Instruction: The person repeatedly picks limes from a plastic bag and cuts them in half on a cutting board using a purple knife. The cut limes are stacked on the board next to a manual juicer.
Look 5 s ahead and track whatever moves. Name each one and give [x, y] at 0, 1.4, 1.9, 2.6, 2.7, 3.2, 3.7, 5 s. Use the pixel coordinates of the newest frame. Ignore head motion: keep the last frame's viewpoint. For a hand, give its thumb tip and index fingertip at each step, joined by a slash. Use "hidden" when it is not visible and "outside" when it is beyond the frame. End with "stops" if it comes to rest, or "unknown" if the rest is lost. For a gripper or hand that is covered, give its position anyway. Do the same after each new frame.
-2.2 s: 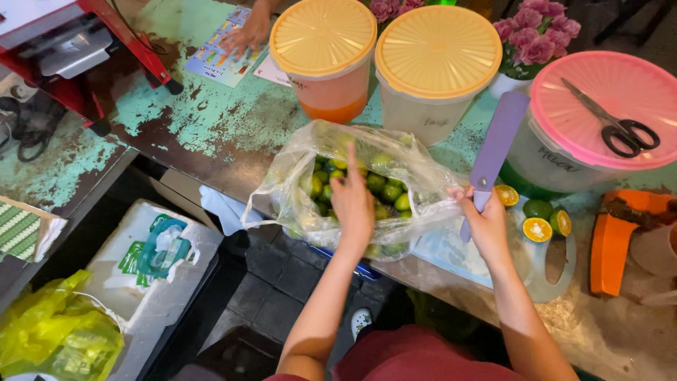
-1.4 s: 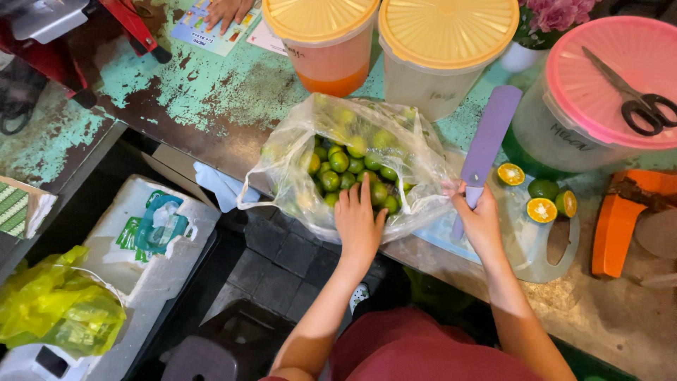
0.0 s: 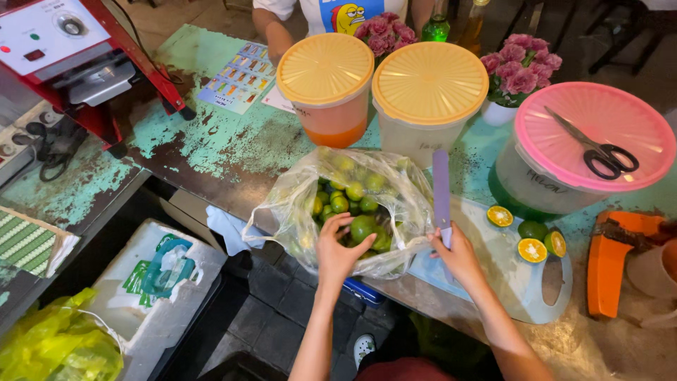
purple knife: [442, 199] [490, 265] [483, 257] [472, 239] [472, 245] [470, 247] [475, 271] [477, 249]
green lime: [363, 228] [465, 248] [466, 247] [460, 248] [462, 250] [465, 250] [456, 251] [516, 250]
left hand: [373, 233]/[354, 217] [476, 250]/[471, 233] [472, 249]/[465, 238] [467, 247]/[461, 238] [468, 245]/[462, 236] [467, 248]/[462, 239] [458, 246]/[455, 227] [332, 218]/[329, 201]
right hand: [429, 236]/[437, 233] [499, 299]/[501, 310] [489, 294]/[495, 297] [476, 271]/[479, 279] [475, 274]/[479, 280] [473, 279]/[478, 287] [480, 301]/[486, 310] [470, 272]/[473, 285]

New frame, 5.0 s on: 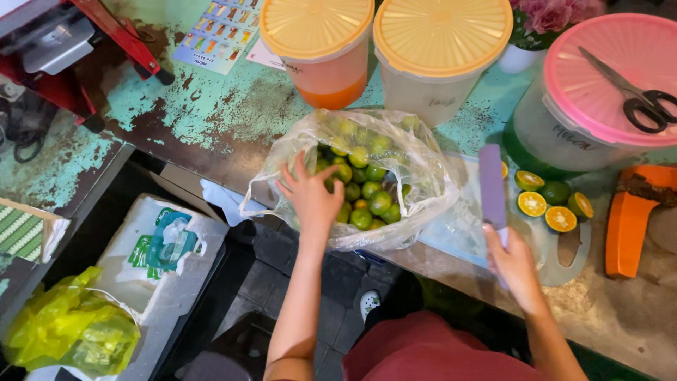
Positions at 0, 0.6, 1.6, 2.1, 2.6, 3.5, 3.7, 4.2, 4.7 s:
purple knife: [494, 206] [439, 172] [468, 133] [451, 111] [526, 176] [514, 227] [508, 226] [492, 201] [482, 191]
green lime: hidden hidden hidden hidden [405, 226] [544, 202] [536, 204] [521, 197] [519, 191]
left hand: [337, 182]/[332, 164] [294, 178]/[281, 151] [341, 178]/[342, 175] [375, 160]/[375, 131] [432, 243]/[430, 206] [494, 213]/[492, 200] [493, 213]/[491, 201] [489, 212]/[488, 204] [487, 211]/[487, 203]
right hand: [486, 231]/[488, 244] [407, 219]/[411, 207] [447, 140]/[456, 145] [456, 141]/[458, 138] [490, 214]/[503, 221] [519, 261]/[524, 264] [517, 263]/[525, 260] [499, 235]/[507, 236] [490, 233]/[499, 232]

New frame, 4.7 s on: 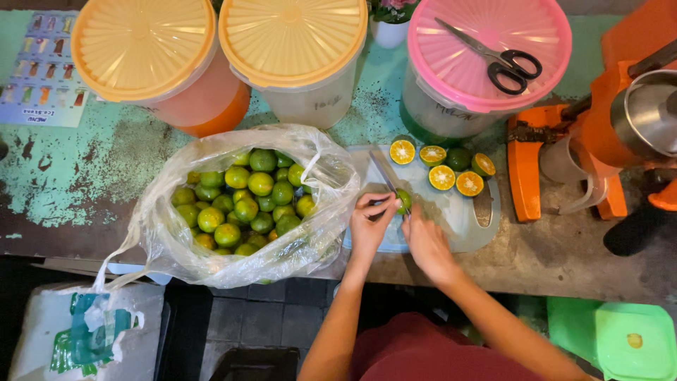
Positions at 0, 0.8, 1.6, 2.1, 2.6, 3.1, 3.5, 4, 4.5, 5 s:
purple knife: [389, 183] [413, 245] [415, 185] [408, 199] [410, 199] [430, 197] [425, 210] [418, 213] [402, 193] [396, 191]
green lime: [401, 201] [408, 181] stops
green lime: hidden hidden hidden hidden hidden [402, 219] [407, 208] [404, 207] stops
left hand: [396, 206]/[394, 197] [379, 219]/[373, 196] [399, 224]/[404, 202] [267, 193]/[249, 176] [276, 165]/[248, 158] [407, 237]/[392, 209] [409, 226]/[400, 199] [409, 212]/[398, 202] [405, 208]/[396, 200] [401, 206]/[394, 200]
right hand: [407, 222]/[415, 218] [427, 265]/[431, 256] [432, 210]/[442, 209] [425, 224]/[435, 225] [427, 227]/[437, 227] [439, 233]/[445, 239] [436, 241]/[444, 243] [431, 246]/[440, 243] [418, 225]/[425, 220] [411, 224]/[419, 224]

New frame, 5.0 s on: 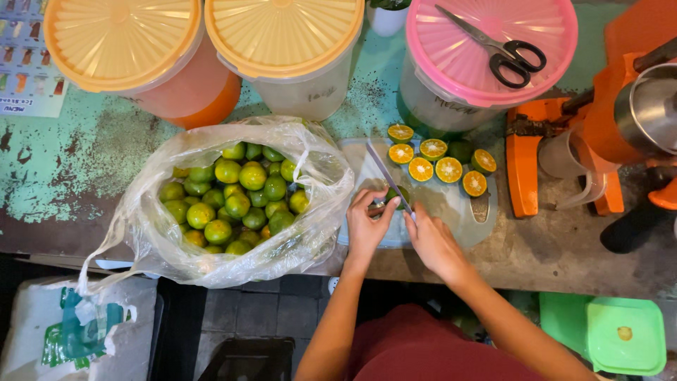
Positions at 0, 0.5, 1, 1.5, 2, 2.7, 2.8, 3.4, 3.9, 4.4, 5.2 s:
purple knife: [391, 182] [391, 182] [394, 185] [431, 220] [412, 173] [414, 184] [410, 182] [397, 185] [374, 190] [337, 196] [407, 179]
clear plastic bag of limes: [235, 201] [235, 201] [235, 201] [235, 201] [235, 201] [235, 201] [235, 201] [243, 211] [235, 222] [234, 215] [248, 213]
green lime: [397, 197] [399, 197] [401, 197] [375, 205] [398, 152] stops
left hand: [396, 199]/[389, 193] [398, 200]/[388, 194] [398, 205]/[390, 194] [368, 210]/[363, 182] [369, 232]/[374, 202] [263, 232]/[272, 214] [263, 206]/[259, 188] [325, 245]/[286, 223] [276, 269]/[252, 245] [262, 281]/[241, 252] [251, 235]/[237, 210]
right hand: [406, 217]/[415, 216] [410, 221]/[420, 219] [411, 224]/[420, 219] [449, 257]/[457, 258] [432, 201]/[445, 200] [433, 209]/[444, 206] [427, 208]/[437, 207] [413, 213]/[421, 218] [360, 237]/[375, 228] [335, 242]/[340, 228] [371, 228]/[382, 216]

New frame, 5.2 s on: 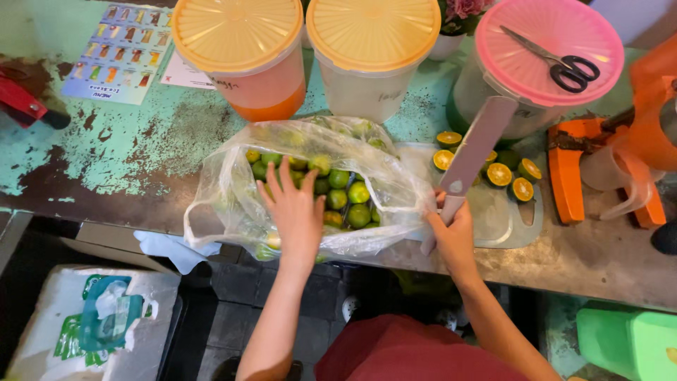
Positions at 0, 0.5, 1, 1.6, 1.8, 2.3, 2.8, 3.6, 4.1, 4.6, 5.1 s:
purple knife: [468, 167] [450, 180] [469, 197] [491, 213] [484, 215] [461, 199] [447, 191] [461, 216] [488, 231] [490, 199] [469, 176]
yellow-green lime: hidden hidden [477, 236] [458, 210] [455, 210] [452, 206] [454, 207] [458, 205] [497, 191] stops
left hand: [320, 203]/[314, 175] [357, 230]/[364, 208] [490, 259]/[479, 224] [473, 216]/[468, 199] [471, 213]/[463, 198] [465, 209]/[459, 197] [461, 208]/[456, 198] [462, 211]/[457, 196] [454, 209]/[434, 181] [465, 220]/[469, 193] [356, 222]/[361, 216]
right hand: [427, 213]/[439, 202] [422, 217]/[431, 205] [482, 230]/[484, 230] [505, 246]/[509, 250] [503, 248]/[507, 251] [479, 231]/[484, 227] [465, 225]/[470, 221] [477, 251]/[486, 242] [506, 268]/[514, 267] [509, 228]/[518, 229] [459, 217]/[467, 215]

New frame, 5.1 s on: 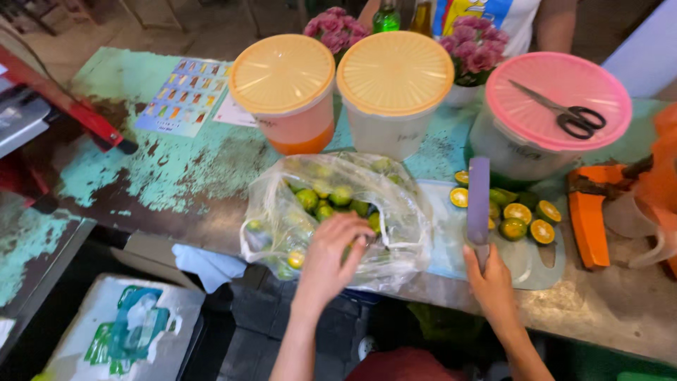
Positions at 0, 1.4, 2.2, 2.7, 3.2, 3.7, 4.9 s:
purple knife: [478, 212] [331, 153] [437, 177] [481, 244] [471, 249] [463, 247] [453, 245]
clear plastic bag of limes: [336, 220] [329, 224] [322, 217] stops
green lime: hidden [313, 202] [402, 238] [459, 236] stops
left hand: [364, 242]/[370, 237] [294, 226]/[289, 215] [403, 253]/[390, 219] [462, 247]/[454, 229] [456, 243]/[446, 230] [454, 245]/[446, 233] [452, 251]/[442, 233]
right hand: [468, 250]/[478, 250] [314, 218]/[319, 186] [424, 248]/[418, 212] [498, 280]/[504, 286] [490, 283]/[495, 284] [482, 283]/[488, 279] [470, 284]/[480, 285]

